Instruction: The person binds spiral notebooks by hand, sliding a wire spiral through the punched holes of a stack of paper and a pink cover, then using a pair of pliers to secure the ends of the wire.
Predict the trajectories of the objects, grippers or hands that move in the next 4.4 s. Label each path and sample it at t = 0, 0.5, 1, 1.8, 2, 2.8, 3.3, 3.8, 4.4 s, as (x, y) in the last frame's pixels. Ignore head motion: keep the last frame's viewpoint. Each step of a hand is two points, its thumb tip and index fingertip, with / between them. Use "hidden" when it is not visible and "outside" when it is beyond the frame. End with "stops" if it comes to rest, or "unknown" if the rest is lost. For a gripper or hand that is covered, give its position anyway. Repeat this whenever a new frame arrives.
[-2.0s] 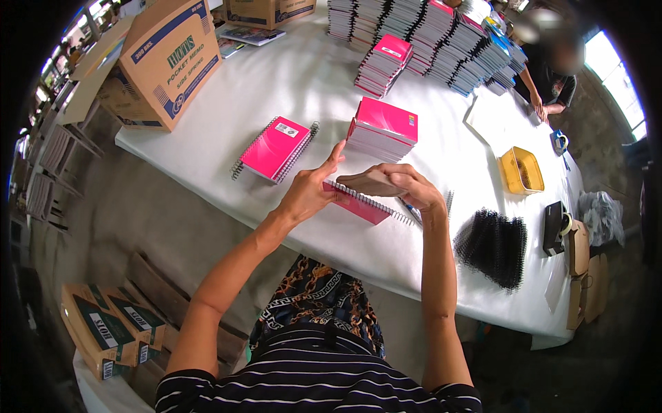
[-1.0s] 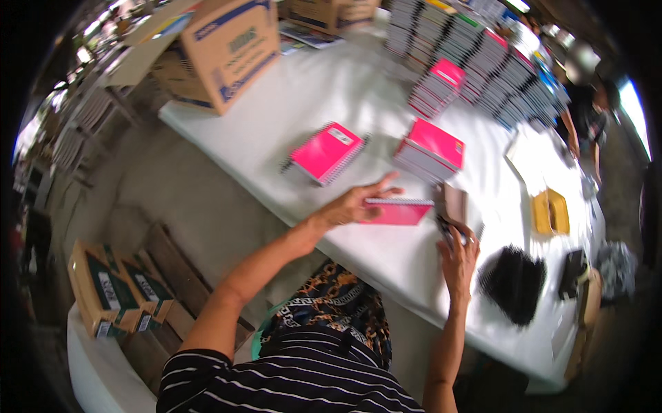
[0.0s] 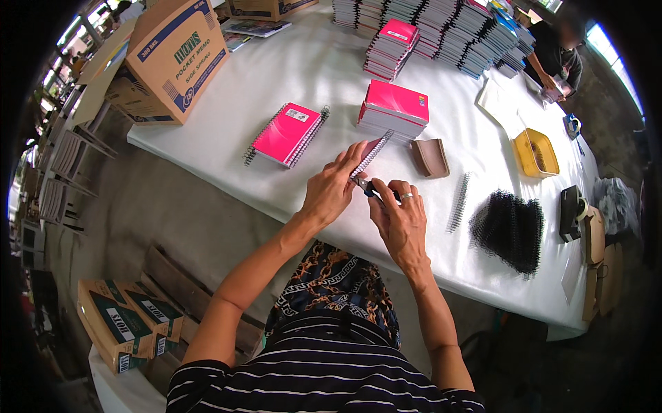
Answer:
pink spiral notebook: (369, 156) (343, 134) (290, 127) (282, 130) stops
pink spiral notebook: (398, 101) (398, 101) (397, 101) (394, 148) (386, 189) (359, 191) (363, 192) (359, 191) (356, 189)
blue-handled pliers: (372, 190) (368, 189) (443, 232) stops
black wire spiral: (459, 202) (459, 202) (459, 202) (459, 202) (459, 202) (459, 202) (479, 191) (421, 203) (432, 214)
left hand: (345, 179)/(365, 141) (335, 153)/(350, 120) (292, 175)/(301, 127) (382, 166)/(380, 138) (362, 191)/(379, 163) (382, 196)/(398, 167) (385, 197)/(398, 165) (382, 197)/(398, 168) (388, 211)/(400, 182)
right hand: (372, 202)/(376, 181) (380, 188)/(374, 189) (424, 107)/(438, 109) (389, 178)/(405, 170) (385, 192)/(394, 180) (421, 184)/(427, 177) (470, 176)/(472, 178) (404, 201)/(406, 198) (409, 190)/(412, 189)

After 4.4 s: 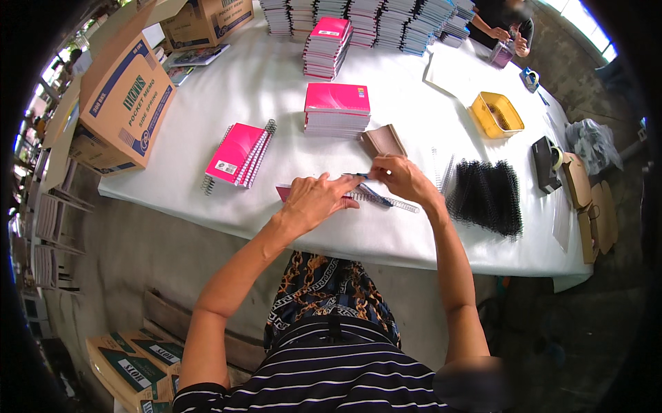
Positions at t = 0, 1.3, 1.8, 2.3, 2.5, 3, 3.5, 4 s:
pink spiral notebook: (313, 193) (323, 191) (321, 190) (322, 182) (327, 176) (332, 179) (338, 183) (341, 182)
curved brown pad: (384, 142) (355, 176) (346, 172) (345, 165) (354, 161) (368, 167) (356, 170) (349, 167)
black wire spiral: (385, 200) (373, 199) (362, 201) (369, 187) (374, 181) (378, 184) (365, 186) (356, 179)
left hand: (351, 208)/(357, 176) (327, 196)/(331, 145) (320, 194)/(321, 140) (324, 179)/(295, 123) (328, 176)/(294, 125) (334, 179)/(301, 131) (332, 178)/(321, 143) (325, 173)/(325, 146)
right hand: (368, 181)/(372, 180) (363, 178)/(342, 168) (351, 177)/(333, 169) (353, 163)/(343, 159) (360, 159)/(348, 155) (366, 164)/(361, 160) (369, 168)/(361, 164) (356, 162)/(355, 160)

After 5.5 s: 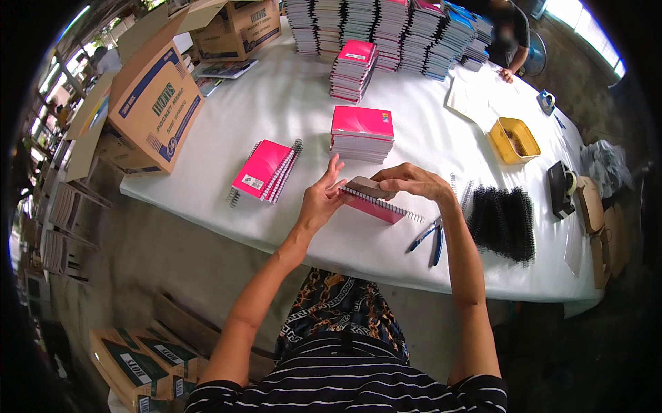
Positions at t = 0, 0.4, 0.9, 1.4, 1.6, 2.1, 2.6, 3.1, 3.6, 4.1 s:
pink spiral notebook: (372, 204) (377, 207) (347, 169) (343, 191) (347, 191) (345, 197) (346, 193) (325, 175) (258, 163) (264, 162)
blue-handled pliers: (429, 239) (429, 239) (429, 239) (427, 236) (426, 234) (394, 231) (358, 227) (475, 214) stops
curved brown pad: (370, 187) (395, 182) (399, 186) (399, 186) (399, 186) (399, 186) (399, 186) (399, 186) (399, 186) (391, 182)
black wire spiral: (383, 203) (388, 204) (352, 166) (357, 195) (361, 197) (357, 199) (355, 192) (334, 167) (275, 168) (279, 169)
left hand: (355, 197)/(335, 153) (356, 199)/(359, 180) (339, 183)/(337, 156) (348, 217)/(348, 190) (355, 219)/(355, 191) (353, 215)/(348, 185) (343, 213)/(342, 182) (300, 191)/(305, 153) (256, 162)/(254, 138) (270, 159)/(264, 126)
right hand: (380, 185)/(372, 185) (394, 190)/(398, 173) (423, 205)/(422, 204) (421, 225)/(437, 231) (419, 238)/(432, 229) (392, 242)/(401, 222) (356, 235)/(358, 223) (359, 206)/(368, 175) (263, 193)/(260, 172) (385, 195)/(401, 171)

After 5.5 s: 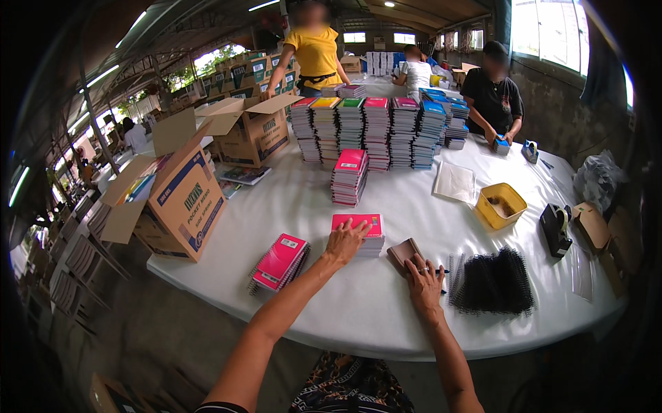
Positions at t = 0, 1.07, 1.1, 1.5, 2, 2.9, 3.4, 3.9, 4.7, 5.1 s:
unbound pink notebook: (358, 225) (357, 226) (358, 226) (392, 311) (374, 274) (352, 303) (350, 305) (354, 306) stops
left hand: (363, 243)/(370, 224) (349, 245)/(356, 222) (350, 248)/(357, 224) (365, 316)/(385, 300) (341, 276)/(327, 241) (345, 308)/(355, 293) (336, 288)/(333, 247) (237, 201)/(233, 196) (229, 199)/(226, 199) (232, 201)/(230, 203)
right hand: (409, 276)/(408, 261) (411, 274)/(412, 259) (412, 272)/(414, 258) (387, 280)/(374, 300) (390, 265)/(396, 264) (365, 310)/(368, 298) (361, 307)/(365, 303) (364, 309)/(369, 304) stops

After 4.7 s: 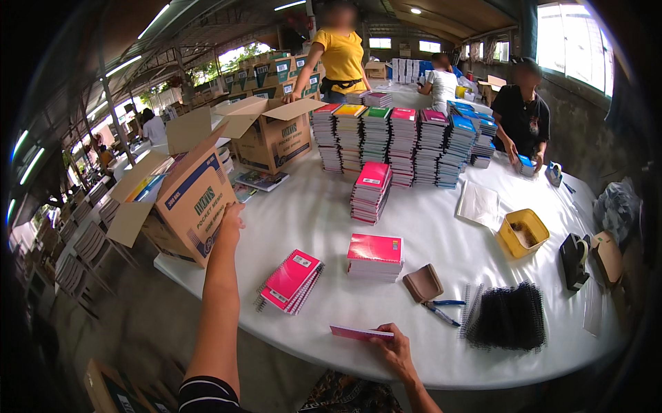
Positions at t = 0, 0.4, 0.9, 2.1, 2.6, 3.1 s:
left hand: (242, 204)/(239, 204) (244, 206)/(242, 208) (235, 205)/(231, 206) (363, 145)/(353, 128) (156, 156)/(144, 155) (176, 179)/(167, 164)

